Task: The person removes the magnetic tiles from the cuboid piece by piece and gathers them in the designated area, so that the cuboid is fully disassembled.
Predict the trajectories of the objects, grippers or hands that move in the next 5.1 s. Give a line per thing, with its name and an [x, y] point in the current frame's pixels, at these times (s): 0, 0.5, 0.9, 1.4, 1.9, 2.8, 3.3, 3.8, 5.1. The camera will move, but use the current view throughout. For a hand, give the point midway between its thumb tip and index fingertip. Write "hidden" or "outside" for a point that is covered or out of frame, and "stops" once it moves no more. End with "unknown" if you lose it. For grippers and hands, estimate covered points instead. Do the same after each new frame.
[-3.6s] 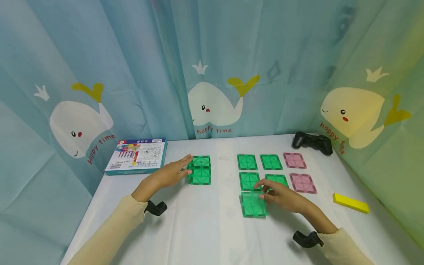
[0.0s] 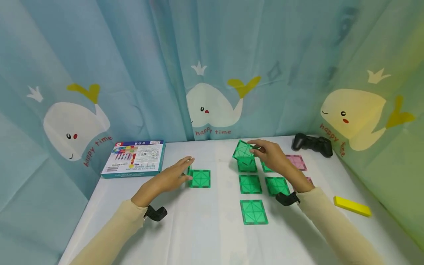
green square magnetic tile: [244, 152] [262, 171] [278, 191] [286, 215] [293, 219] [296, 221] stops
green square magnetic tile: [200, 178] [200, 178] [200, 178] [200, 178] [200, 178] [200, 178] [200, 178] [199, 178] [214, 180]
right hand: [258, 148] [277, 164] [287, 181] [294, 200] [298, 206] [284, 189] [230, 176] [209, 180] [223, 180]

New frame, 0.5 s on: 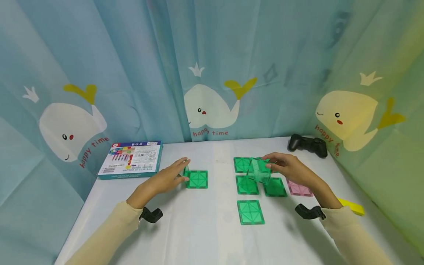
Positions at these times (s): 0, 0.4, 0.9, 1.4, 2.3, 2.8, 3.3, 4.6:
green square magnetic tile: [259, 170] [274, 190] [282, 213] [288, 217] stops
green square magnetic tile: [197, 179] [197, 179] [197, 179] [197, 179] [197, 179] [197, 179] [196, 179] [211, 181]
right hand: [273, 164] [283, 181] [290, 200] [293, 205] [280, 189] [228, 177] [206, 180] [220, 181]

